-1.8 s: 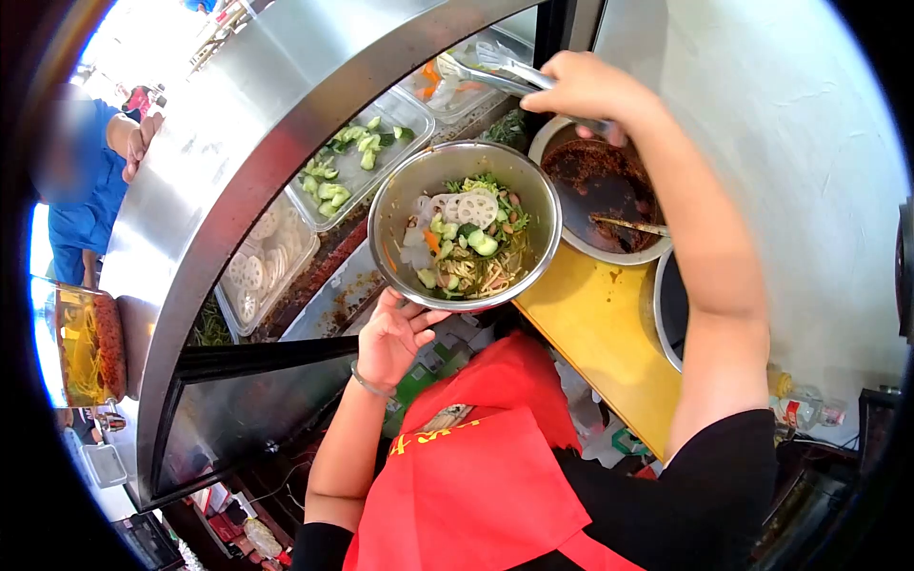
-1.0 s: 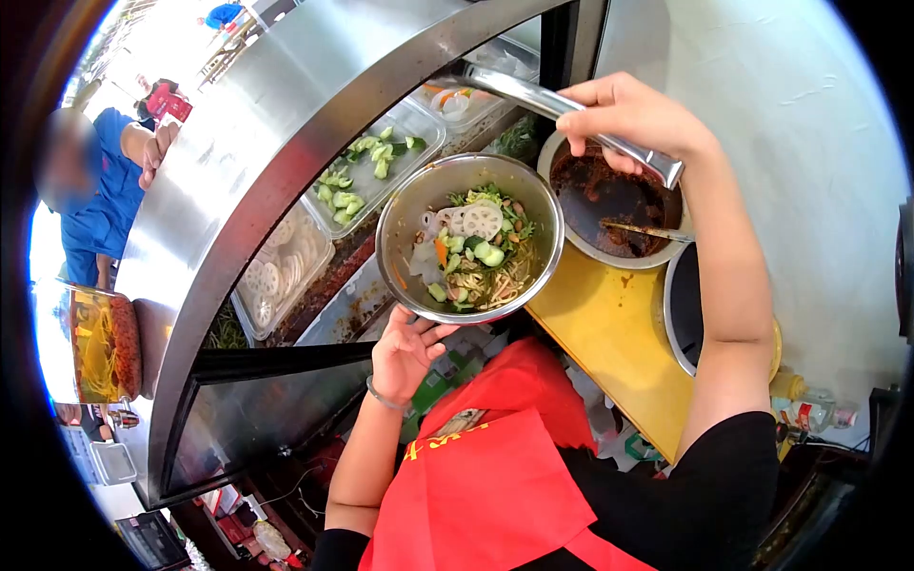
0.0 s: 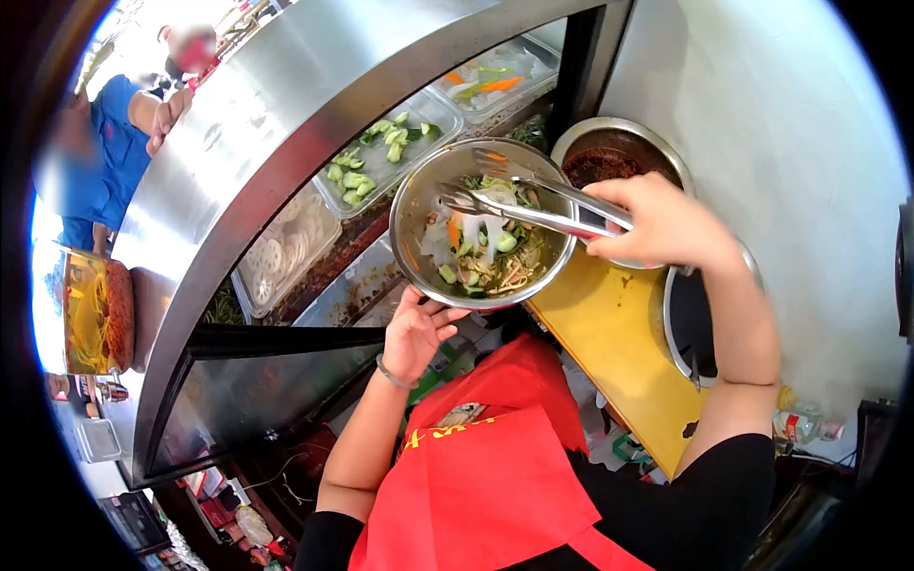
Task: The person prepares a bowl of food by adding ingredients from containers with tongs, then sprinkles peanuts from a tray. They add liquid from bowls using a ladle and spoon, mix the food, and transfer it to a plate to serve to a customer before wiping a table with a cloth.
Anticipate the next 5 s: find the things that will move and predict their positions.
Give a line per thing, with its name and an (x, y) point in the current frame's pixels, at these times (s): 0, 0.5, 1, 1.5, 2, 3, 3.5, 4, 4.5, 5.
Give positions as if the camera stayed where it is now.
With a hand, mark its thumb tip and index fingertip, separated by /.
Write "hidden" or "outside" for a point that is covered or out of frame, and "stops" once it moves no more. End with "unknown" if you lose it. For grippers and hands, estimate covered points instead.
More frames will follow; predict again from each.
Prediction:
steel mixing bowl of salad: (483, 224) (413, 311) (386, 362) (390, 371) (344, 405) (310, 462) (298, 473) (297, 473) (297, 471) (295, 466)
metal tongs: (557, 208) (291, 385) outside stops
black-framed sliding glass door: (257, 400) (257, 400) (245, 387) (296, 325) (357, 225) (394, 199) stops
left hand: (425, 317)/(434, 280) (394, 393)/(391, 363) (387, 426)/(381, 405) (395, 435)/(387, 414) (379, 470)/(363, 448) (366, 514)/(345, 500) (358, 520)/(336, 505) (355, 521)/(334, 505) stops
right hand: (603, 236)/(588, 197) (411, 335)/(371, 301) (283, 337)/(269, 340) (400, 214)/(382, 219) (413, 259)/(406, 255) (287, 341)/(269, 344) (292, 353)/(275, 350) (291, 356)/(275, 353) stops

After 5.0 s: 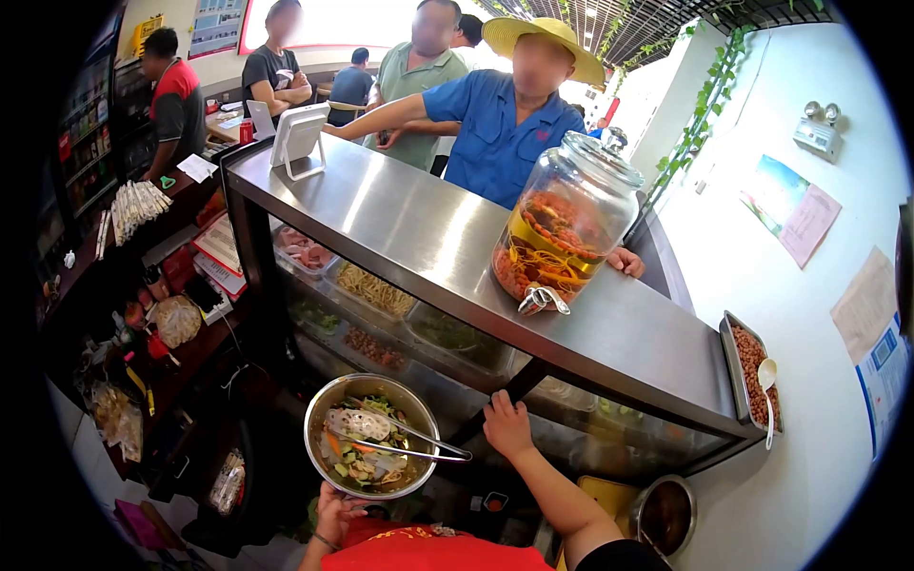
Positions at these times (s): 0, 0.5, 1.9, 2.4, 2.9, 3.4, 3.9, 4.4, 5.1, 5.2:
steel mixing bowl of salad: (371, 435) (396, 444) (588, 536) stops
chili-stained metal ladle: hidden hidden (662, 539) (661, 523) (665, 519) (663, 526) (644, 540) (657, 542) (663, 535) (664, 535)
left hand: (342, 498)/(339, 473) (361, 502)/(361, 476) (547, 532)/(555, 525) (552, 530)/(556, 524) (551, 527)/(552, 523) (551, 523)/(557, 518) (553, 519)/(557, 516) (552, 518)/(556, 515) (545, 516)/(552, 513) (545, 516)/(553, 513)
right hand: (488, 419)/(491, 407) (502, 435)/(499, 425) (668, 552)/(682, 560) (673, 524)/(669, 521) (676, 527)/(677, 522) (686, 547)/(680, 543) (658, 567)/(654, 560) outside/(666, 566) (674, 563)/(670, 557) (674, 563)/(670, 557)

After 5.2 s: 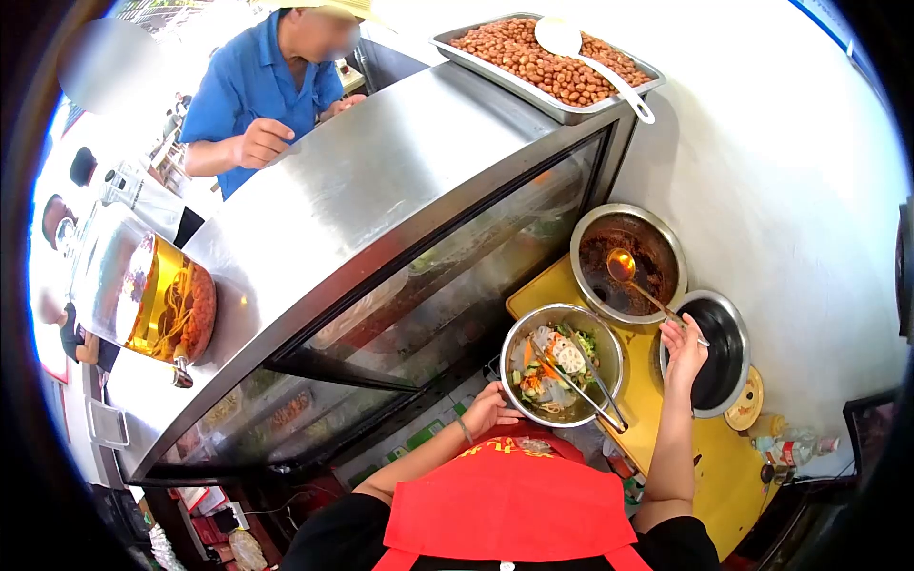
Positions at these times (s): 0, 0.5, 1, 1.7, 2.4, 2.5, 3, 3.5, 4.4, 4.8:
chili-stained metal ladle: (650, 297) (654, 302) (658, 305) (650, 307) (654, 308) (654, 309) (657, 316) (661, 310) (710, 267) (710, 267)
white plastic ladle: (596, 64) (596, 64) (596, 64) (596, 64) (596, 64) (596, 64) (596, 64) (596, 64) (596, 64) (623, 68)
right hand: (694, 320)/(684, 312) (696, 324)/(687, 315) (696, 324)/(689, 315) (692, 324)/(686, 314) (691, 324)/(686, 314) (691, 325)/(687, 315) (682, 321)/(677, 311) (704, 311)/(705, 306) (664, 165)/(691, 139) (663, 118)/(680, 94)

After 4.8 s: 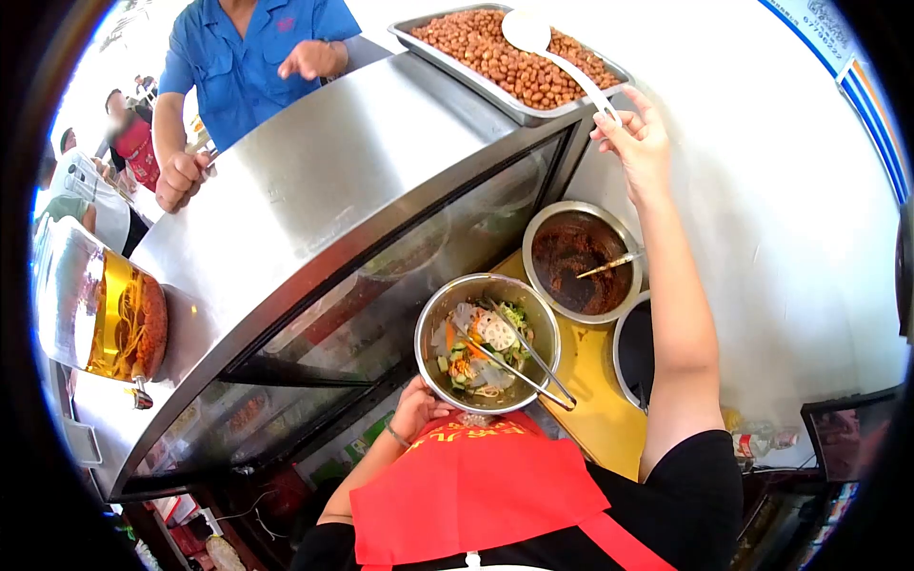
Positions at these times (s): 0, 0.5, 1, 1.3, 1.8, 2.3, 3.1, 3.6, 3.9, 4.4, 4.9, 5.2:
steel mixing bowl of salad: (487, 344) (495, 319) (509, 307) (522, 300) (513, 330) (503, 345) (522, 352) (523, 355) (524, 356) (521, 355) stops
white plastic ladle: (563, 63) (544, 26) (573, 48) (636, 76) (555, 83) outside stops
steel sauce ladle: hidden hidden hidden hidden hidden (653, 388) (655, 368) (660, 354) (654, 366) (598, 381) (639, 378) (628, 376)
left hand: (431, 395)/(440, 376) (424, 388)/(438, 356) (417, 383)/(440, 349) (421, 379)/(449, 342) (420, 394)/(442, 363) (435, 379)/(450, 358) (456, 370)/(468, 358) (459, 366)/(469, 355) (460, 366)/(470, 356) (454, 368)/(467, 355) stops
right hand: (601, 114)/(623, 89) (563, 16)/(553, 10) (640, 24)/(628, 27) (737, 92)/(716, 76) (592, 139)/(572, 112) (664, 371)/(692, 364) (680, 355)/(673, 350) (690, 365)/(682, 358) (698, 398)/(689, 388) (622, 435)/(623, 418) (666, 410)/(662, 399) (679, 422)/(671, 412)

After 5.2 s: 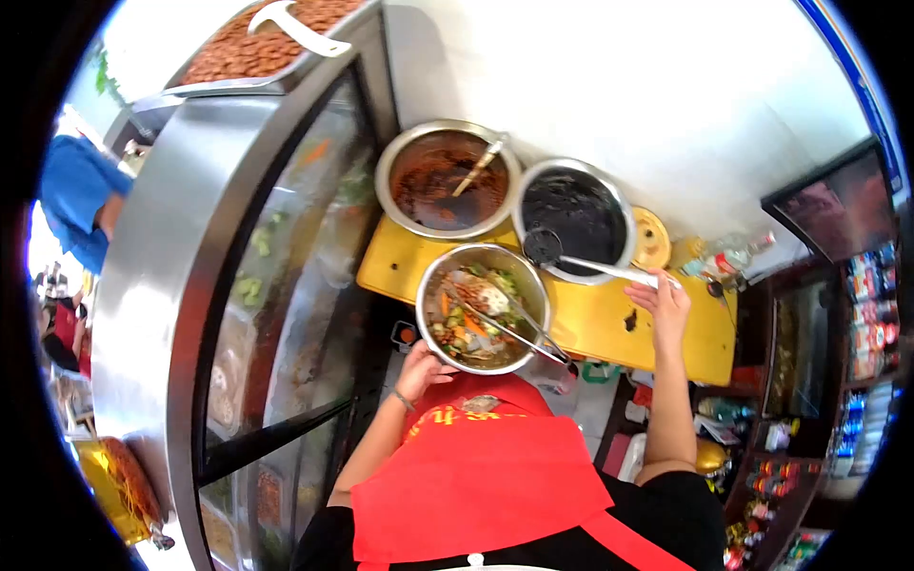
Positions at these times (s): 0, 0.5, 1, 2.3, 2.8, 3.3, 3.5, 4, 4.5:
steel mixing bowl of salad: (483, 308) (481, 312) (506, 350) (614, 366) stops
round yellow lid with knob: (650, 240) (650, 240) (650, 240) (713, 312) (708, 349) (701, 369) stops
left hand: (437, 357)/(441, 341) (447, 356)/(451, 343) (471, 392)/(470, 375) (566, 429)/(561, 411) (557, 403)/(557, 391) (561, 402)/(566, 387) (561, 409)/(564, 394) (554, 428)/(561, 401) (534, 432)/(536, 400)
right hand: (662, 273)/(649, 270) (609, 327)/(611, 305) (633, 280)/(630, 272) (676, 317)/(678, 310) (689, 351)/(691, 340) (692, 404)/(696, 395) (708, 367)/(710, 357) (666, 271)/(666, 276) (665, 267)/(664, 268)

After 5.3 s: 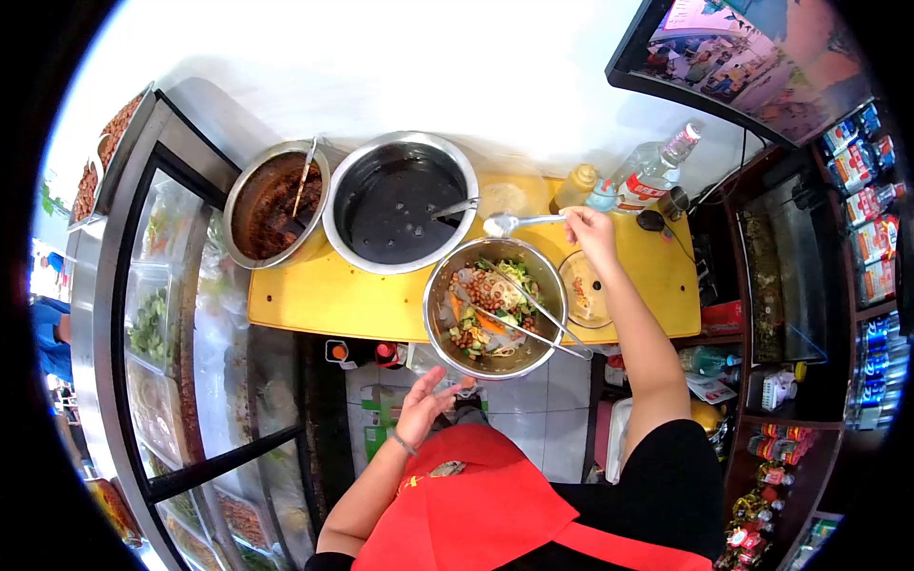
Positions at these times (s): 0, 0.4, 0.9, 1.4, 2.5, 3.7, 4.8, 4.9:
steel mixing bowl of salad: (496, 307) (494, 307) (438, 356) (309, 446) (283, 457) (294, 438) (292, 477) (287, 467)
round yellow lid with knob: (588, 288) (588, 288) (583, 287) (496, 198) hidden (497, 191) stops
small metal spoon: (526, 221) (518, 211) (516, 203) hidden hidden hidden hidden hidden
blue and white patterned plate: hidden hidden hidden hidden hidden (589, 449) (580, 313) (579, 312)
left hand: (439, 393)/(440, 364) (466, 366)/(464, 361) (413, 412)/(407, 402) (333, 495)/(326, 489) (308, 499)/(304, 494) (285, 481)/(283, 464) (293, 524)/(290, 514) (286, 517)/(282, 505)
right hand: (568, 211)/(562, 211) (547, 212)/(545, 207) (579, 279)/(586, 273) (499, 192)/(495, 181) (368, 300)/(367, 297) (582, 475)/(593, 461) (590, 348)/(586, 341) (593, 354)/(589, 347)

